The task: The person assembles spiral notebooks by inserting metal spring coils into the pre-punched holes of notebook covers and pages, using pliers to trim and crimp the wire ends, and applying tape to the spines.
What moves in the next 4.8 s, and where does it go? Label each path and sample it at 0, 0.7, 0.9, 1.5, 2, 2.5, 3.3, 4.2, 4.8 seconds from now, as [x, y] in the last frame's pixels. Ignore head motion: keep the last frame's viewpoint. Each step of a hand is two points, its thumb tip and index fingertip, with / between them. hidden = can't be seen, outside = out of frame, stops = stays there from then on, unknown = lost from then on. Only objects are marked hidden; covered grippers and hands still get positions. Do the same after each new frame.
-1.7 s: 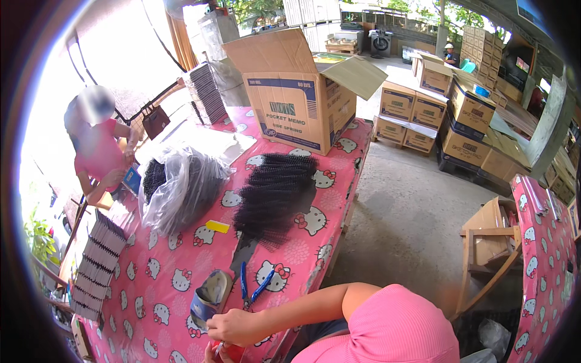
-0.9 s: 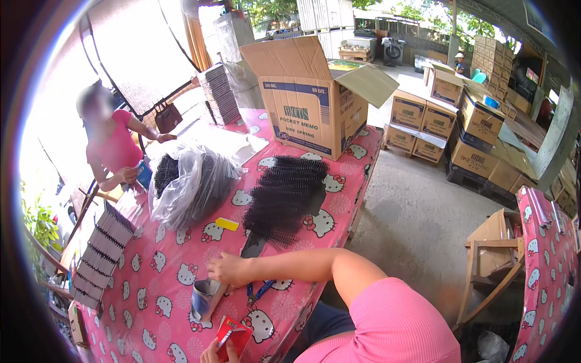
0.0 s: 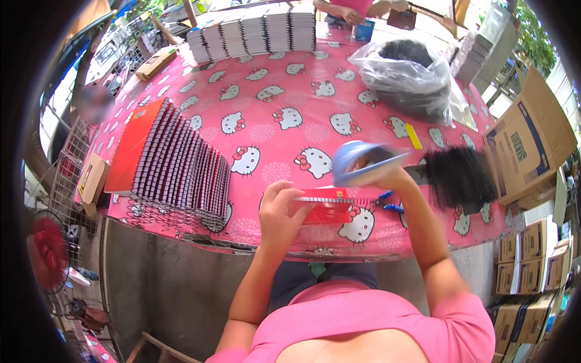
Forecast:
blue slide sandal: [365, 164] [359, 131] [358, 140] stops
blue-handled cutting pliers: [386, 202] [386, 202] [386, 202] [329, 223] [378, 194] [387, 195] stops
red spiral notebook: [322, 201] [322, 195] [302, 167] [304, 192] [128, 140] [129, 146] stops
red spiral notebook: [327, 214] [327, 214] [327, 214] [327, 214] [327, 214] [312, 214] [310, 217] stops
left hand: [307, 201]/[299, 189] [294, 190]/[288, 184] [300, 200]/[298, 195] [302, 215]/[301, 205] [89, 158]/[91, 171] [96, 302]/[74, 287] [291, 222]/[294, 211] [302, 219]/[296, 194] [324, 237]/[282, 193]
right hand: [347, 176]/[339, 166] [382, 159]/[384, 136] [389, 209]/[389, 180] [330, 238]/[328, 218] [372, 201]/[380, 183] [317, 217]/[315, 190] [346, 199]/[360, 182] [329, 220]/[336, 214] [334, 215]/[341, 211]

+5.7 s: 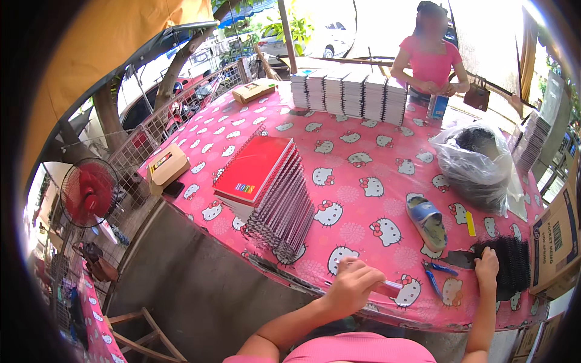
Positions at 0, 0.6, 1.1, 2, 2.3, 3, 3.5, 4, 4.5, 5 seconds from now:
blue slide sandal: [427, 222] [427, 222] [427, 222] [427, 222] [427, 222] [427, 222] [429, 219] [446, 259] [393, 251] [417, 214]
red spiral notebook: [385, 287] [389, 275] [377, 264] [371, 261] [372, 262] [384, 270] [385, 278] [384, 279] [374, 274] [375, 270]
black spiral coil: hidden [475, 247] hidden hidden hidden [402, 272] [396, 280] [395, 276] [389, 271] [382, 266]
left hand: [374, 285]/[382, 279] [385, 271]/[391, 267] [398, 269]/[400, 264] [406, 266]/[402, 267] [406, 266]/[402, 266] [384, 277]/[392, 267] [393, 283]/[398, 261] [389, 278]/[387, 259] [361, 264]/[361, 256] [353, 263]/[355, 253]
right hand: [476, 261]/[484, 254] [478, 255]/[481, 250] [437, 268]/[438, 264] [410, 266]/[412, 260] [407, 265]/[410, 259] [397, 274]/[403, 269] [424, 240]/[435, 231] [417, 269]/[420, 251] [399, 260]/[402, 243] [428, 225]/[432, 214]

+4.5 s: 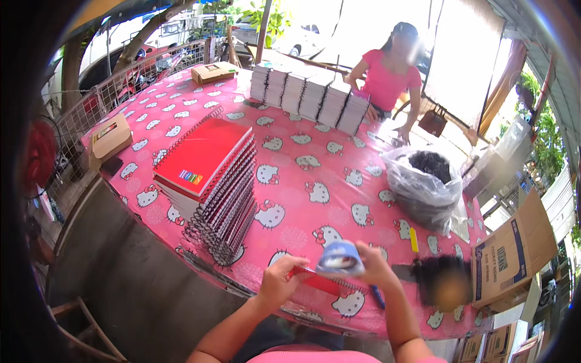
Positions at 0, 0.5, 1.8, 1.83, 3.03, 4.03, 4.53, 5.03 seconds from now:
blue slide sandal: [340, 260] [365, 226] [376, 246] stops
blue-handled cutting pliers: [377, 295] [377, 295] [331, 294] [329, 293] hidden [366, 288] stops
red spiral notebook: [320, 282] [320, 279] [314, 258] [315, 258] [205, 150] [197, 145] [226, 127] [234, 125]
stack of red spiral notebooks: [216, 195] [216, 195] [216, 195] [216, 195] [216, 195] [213, 185] [235, 169] [240, 172]
black spiral coil: [336, 280] [328, 275] [323, 259] [323, 259] hidden hidden hidden hidden
left hand: [306, 271]/[306, 263] [297, 269]/[300, 259] [309, 281]/[310, 273] [308, 281]/[310, 273] [145, 150]/[165, 139] [213, 241]/[211, 235] [222, 216]/[221, 210] [182, 106]/[227, 100]
right hand: [346, 270]/[349, 253] [375, 237]/[380, 227] [330, 301]/[335, 283] [328, 301]/[334, 282] [252, 124]/[253, 110] [236, 227]/[249, 222] [257, 213]/[269, 205] [238, 160]/[273, 114]

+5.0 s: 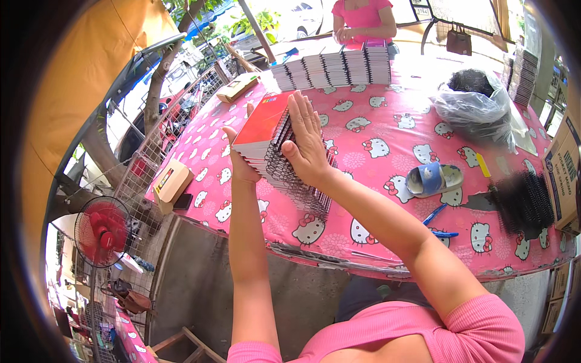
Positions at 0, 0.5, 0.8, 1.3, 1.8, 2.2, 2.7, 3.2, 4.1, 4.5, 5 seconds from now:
blue-handled cutting pliers: [438, 223] [438, 223] [429, 233] [368, 187] [398, 193] [398, 190] [356, 167] [294, 152] [305, 152] [306, 155] [305, 161]
left hand: [218, 127]/[254, 105] [224, 151]/[255, 136] [222, 183]/[222, 171] [292, 347]/[365, 283] outside outside/[506, 346] [275, 169]/[256, 159] [279, 155]/[272, 153] [270, 156]/[264, 156] [274, 157]/[262, 160] [278, 161]/[261, 162]
right hand: [281, 145]/[294, 96] [313, 181]/[321, 128] [430, 247]/[431, 217] [375, 201]/[373, 180] [393, 200]/[398, 182] [389, 204]/[394, 185] [356, 182]/[358, 163] [310, 159]/[314, 128] [304, 159]/[337, 141] [302, 164]/[332, 142] [305, 170]/[336, 152]

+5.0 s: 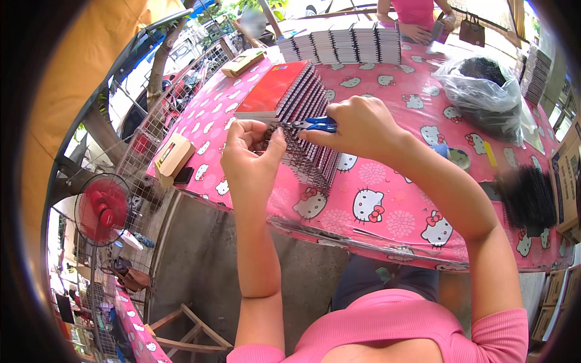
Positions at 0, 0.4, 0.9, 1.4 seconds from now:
blue-handled cutting pliers: [310, 124] [315, 130] [326, 137] [323, 138]
left hand: [281, 130]/[263, 130] [286, 134]/[266, 130] [287, 140]/[266, 135] [293, 143]/[276, 137]
right hand: [309, 140]/[342, 124] [312, 145]/[344, 128] [320, 149]/[350, 136] [318, 153]/[348, 139]

